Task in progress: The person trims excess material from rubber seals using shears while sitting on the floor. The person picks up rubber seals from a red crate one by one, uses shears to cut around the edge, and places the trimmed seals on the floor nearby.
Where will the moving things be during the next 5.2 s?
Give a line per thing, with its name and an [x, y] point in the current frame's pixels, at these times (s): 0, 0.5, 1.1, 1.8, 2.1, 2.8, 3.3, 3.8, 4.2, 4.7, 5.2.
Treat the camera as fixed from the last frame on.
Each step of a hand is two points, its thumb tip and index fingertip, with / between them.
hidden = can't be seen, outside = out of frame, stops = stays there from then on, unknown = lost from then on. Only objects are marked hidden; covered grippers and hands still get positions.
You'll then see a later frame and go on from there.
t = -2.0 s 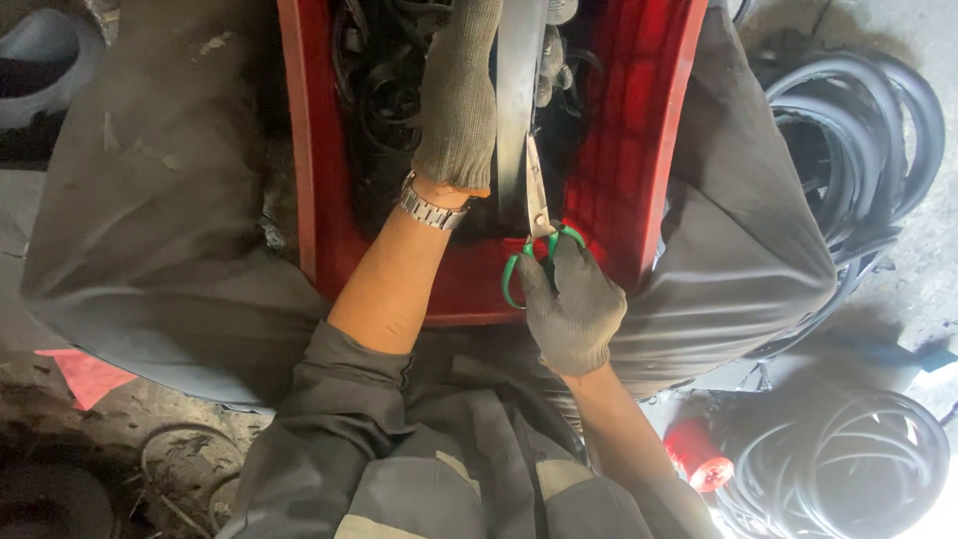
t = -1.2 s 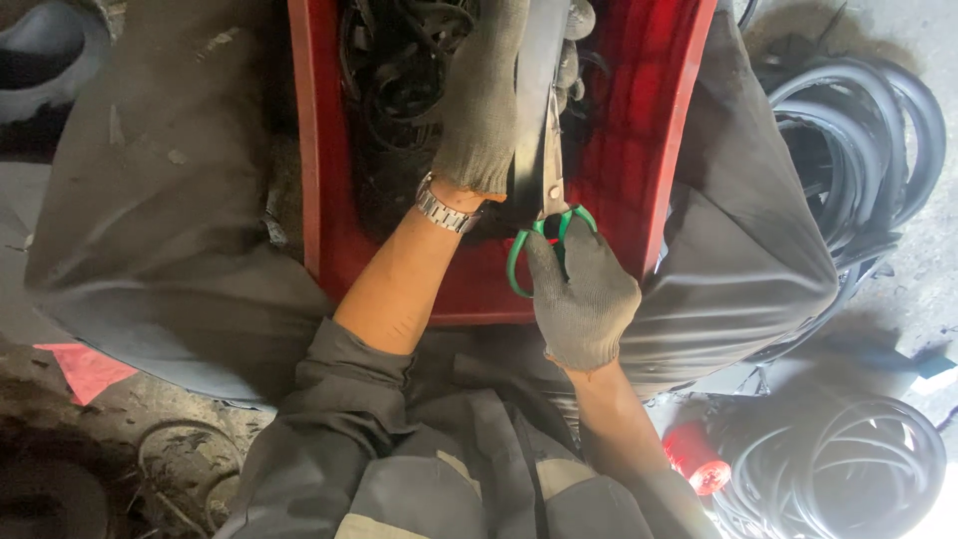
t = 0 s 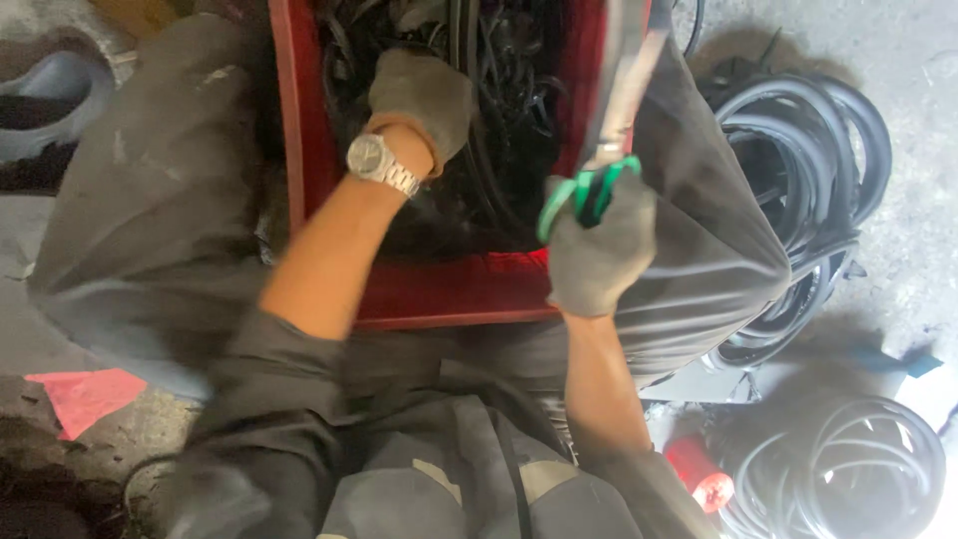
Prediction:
green-handled shears: [608, 150] [875, 164] [855, 234] [784, 254] [681, 225] [681, 151] [839, 265] outside [834, 428] [743, 325] [800, 297]
black rubber ring seal: [599, 90] [622, 193] [649, 176] [633, 210] [589, 190] [518, 141] [885, 178] [851, 338] [827, 459] hidden hidden
black rubber ring seal: hidden hidden hidden hidden hidden hidden hidden [947, 413] [947, 413] [947, 413] [878, 330]
left hand: [460, 97]/[435, 103] [441, 86]/[392, 113] [402, 120]/[396, 121] [531, 160]/[496, 167] [591, 194]/[618, 150] [485, 96]/[549, 97] [873, 197]/[839, 174] [668, 220]/[682, 200] [576, 115]/[560, 138] [606, 174]/[598, 185] [589, 166]/[583, 182]
right hand: [566, 182]/[595, 175] [774, 242]/[759, 193] [739, 286]/[749, 218] [689, 290]/[692, 220] [633, 261]/[630, 230] [687, 209]/[710, 179] [721, 244]/[820, 212] outside [788, 438]/[791, 453] [726, 323]/[733, 333] [756, 317]/[771, 322]

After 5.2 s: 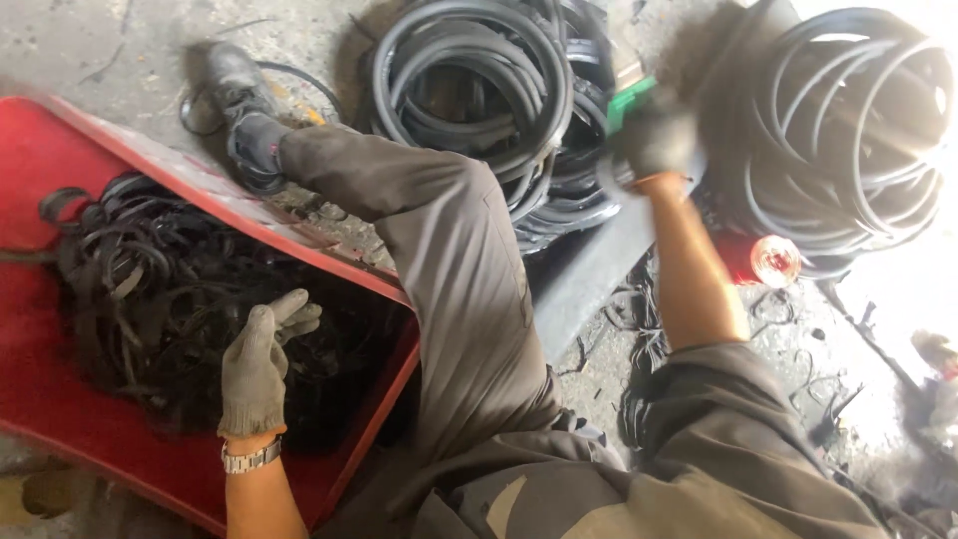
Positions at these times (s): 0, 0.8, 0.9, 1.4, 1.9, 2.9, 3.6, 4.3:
green-handled shears: [629, 90] outside outside [250, 247] [305, 209] [283, 248] [460, 229] [415, 199]
black rubber ring seal: [606, 97] [350, 53] [143, 184] outside outside outside outside outside
left hand: [260, 306]/[302, 296] [149, 351]/[183, 317] [90, 369]/[125, 330] [181, 401]/[189, 371] [155, 342]/[170, 316] [136, 364]/[143, 349] outside [97, 320]/[76, 312]
right hand: [625, 140]/[640, 129] outside [477, 10]/outside [302, 302]/[280, 287] [298, 235]/[325, 228] [247, 302]/[229, 282] [93, 255]/[50, 218] [238, 267]/[221, 229]

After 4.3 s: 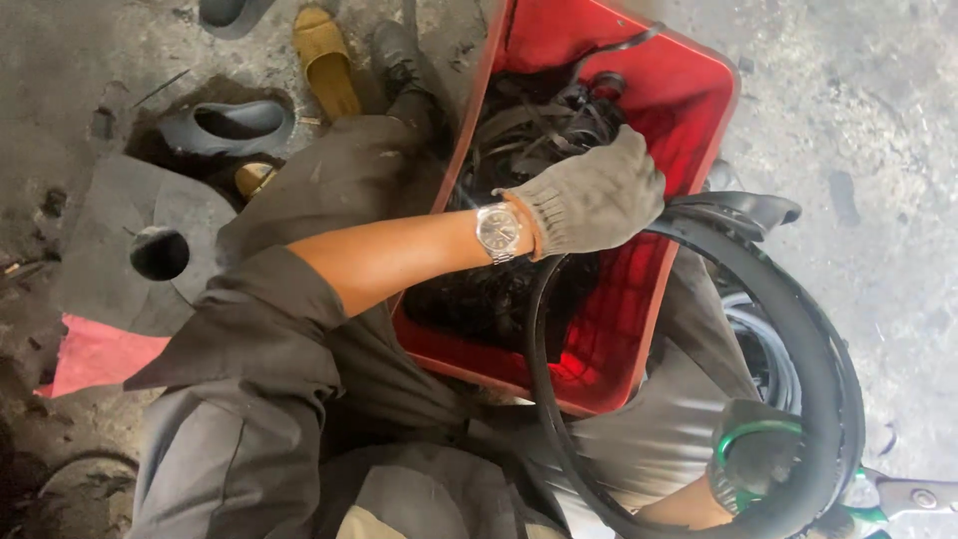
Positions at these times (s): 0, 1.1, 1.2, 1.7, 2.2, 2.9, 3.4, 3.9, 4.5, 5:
green-handled shears: [906, 497] [826, 391] [785, 365] [735, 309] [865, 530] [886, 514] [683, 353] [837, 511] [896, 535] [780, 393]
black rubber ring seal: [696, 374] [648, 294] [638, 254] [678, 272] [667, 370] [691, 362] [645, 298] [640, 368] [692, 358] [613, 256]
thin rubber offcut strip: hidden [733, 94] [746, 108] [735, 203] [510, 156] hidden hidden [512, 195] hidden hidden
left hand: [630, 209]/[627, 190] [741, 132]/[692, 113] [751, 157]/[695, 126] [736, 239]/[688, 215] [459, 100]/[446, 70] [637, 191]/[598, 225] [735, 303]/[637, 275] [516, 99]/[481, 117] [632, 221]/[635, 221] [594, 190]/[587, 152]
right hand: [699, 308]/[715, 284] [745, 331]/[763, 302] [736, 330]/[755, 297] [677, 302]/[682, 279] [761, 470]/[820, 500] [770, 431]/[799, 423] [629, 337]/[629, 315] [725, 425]/[725, 407] [795, 436]/[810, 419] [718, 374]/[734, 350]

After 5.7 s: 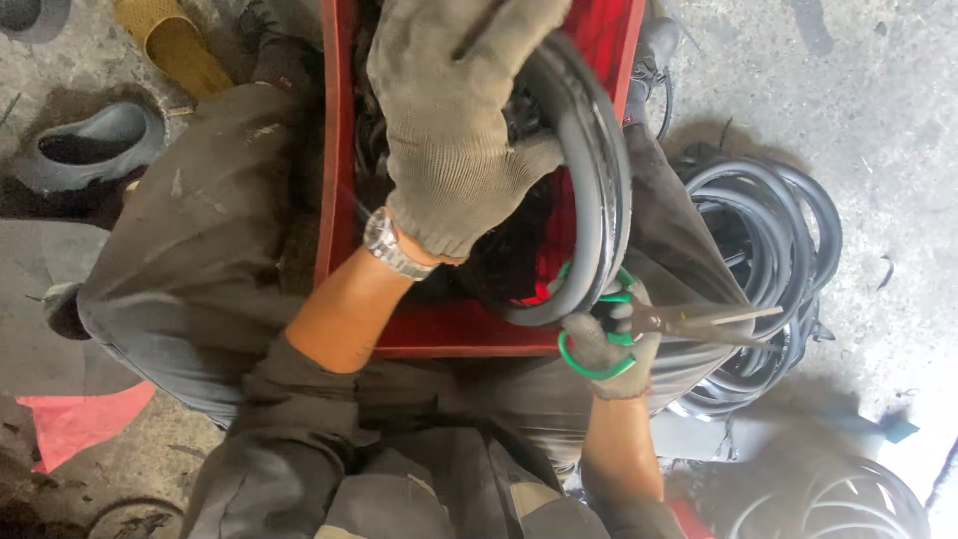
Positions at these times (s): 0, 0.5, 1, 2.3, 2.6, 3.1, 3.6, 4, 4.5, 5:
green-handled shears: [647, 317] [582, 268] [620, 270] [517, 273] [499, 282] [493, 272] [512, 222] [493, 278] [509, 221] [519, 238]
black rubber ring seal: [561, 172] [488, 151] [548, 144] [463, 156] [456, 162] [463, 158] [483, 151] [467, 157] [485, 153] [479, 162]
left hand: [609, 126]/outside [494, 135]/[491, 118] [558, 163]/[550, 152] [442, 131]/[413, 94] [426, 132]/[415, 95] [430, 130]/[423, 94] [461, 132]/[447, 91] [442, 126]/[433, 94] [465, 139]/[448, 100] [475, 149]/[431, 97]
right hand: [563, 322]/[582, 271] [523, 284]/[535, 262] [565, 281]/[578, 254] [504, 306]/[521, 277] [491, 310]/[504, 281] [489, 305]/[497, 271] [508, 262]/[511, 245] [488, 309]/[498, 286] [506, 260]/[515, 240] [521, 273]/[518, 277]

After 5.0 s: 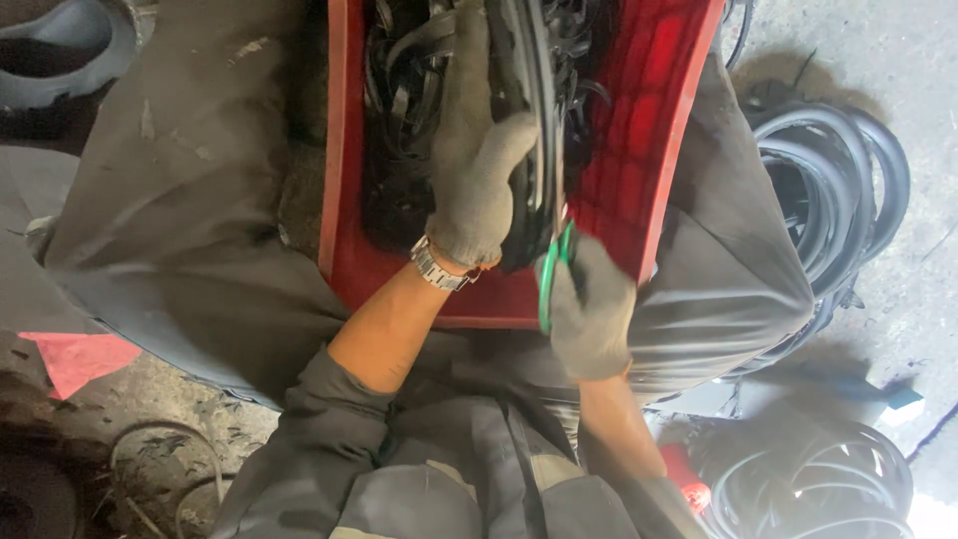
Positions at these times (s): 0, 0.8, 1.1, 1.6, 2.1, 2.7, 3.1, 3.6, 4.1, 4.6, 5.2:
green-handled shears: [560, 210] [547, 203] [548, 176] [619, 99] [590, 252] [543, 241] [540, 226] [539, 210] [564, 170] [648, 102] [545, 229]
black rubber ring seal: [533, 120] [541, 110] [529, 113] [569, 124] [598, 146] [551, 106] [554, 91] [555, 84] [566, 91] [581, 97] [554, 104]
left hand: [532, 104]/[474, 14] [523, 91]/[501, 17] [522, 87]/[495, 12] [546, 112]/[539, 62] [578, 145]/[602, 103] [524, 81]/[515, 10] [524, 70]/[524, 12] [526, 67]/[517, 3] [538, 85]/[536, 16] [559, 106]/[552, 48] [534, 94]/[527, 29]
right hand: [558, 254]/[553, 255] [534, 251]/[548, 239] [540, 229]/[548, 218] [611, 148]/[590, 159] [591, 253]/[571, 242] [532, 272]/[545, 253] [519, 262]/[547, 237] [520, 250]/[540, 235] [547, 212]/[558, 214] [624, 150]/[594, 154] [541, 270]/[547, 254]

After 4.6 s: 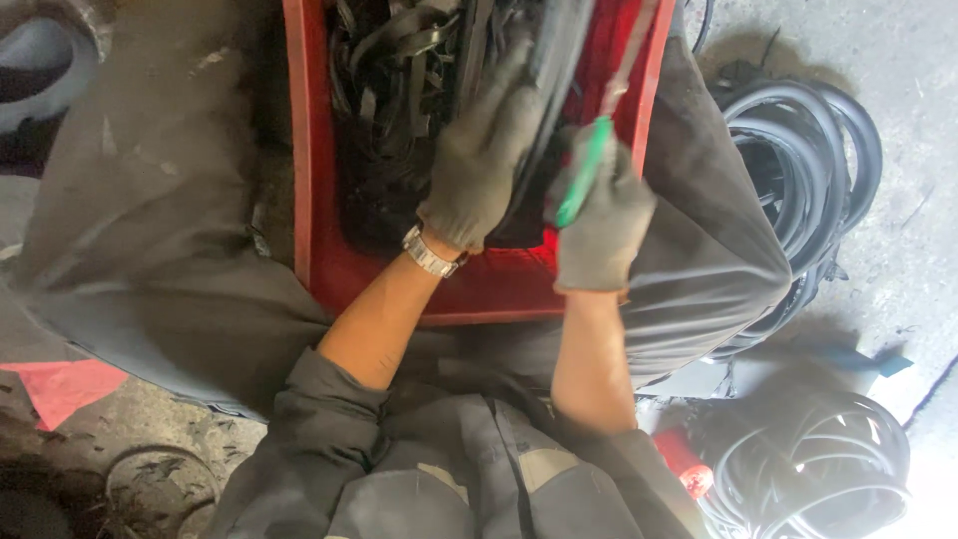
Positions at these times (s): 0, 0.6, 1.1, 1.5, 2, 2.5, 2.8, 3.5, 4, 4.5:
green-handled shears: [614, 93] [523, 225] [517, 210] [529, 171] [578, 136] [536, 231] [522, 230] [552, 140] [574, 110] [584, 238]
black rubber ring seal: [546, 90] [519, 97] [519, 91] [527, 93] [553, 103] [536, 118] [536, 106] [535, 111] [538, 127] [588, 141]
left hand: [525, 100]/[515, 43] [498, 88]/[488, 26] [494, 86]/[481, 22] [508, 92]/[491, 24] [542, 120]/[533, 62] [520, 86]/[496, 20] [518, 95]/[499, 25] [530, 88]/[510, 22] [517, 94]/[523, 37] [576, 140]/[580, 60]
right hand: [593, 141]/[566, 147] [521, 264]/[527, 249] [506, 252]/[523, 232] [515, 214]/[526, 209] [579, 168]/[576, 166] [530, 269]/[530, 262] [510, 269]/[523, 261] [543, 181]/[544, 191] [577, 144]/[559, 148] [597, 248]/[563, 241]

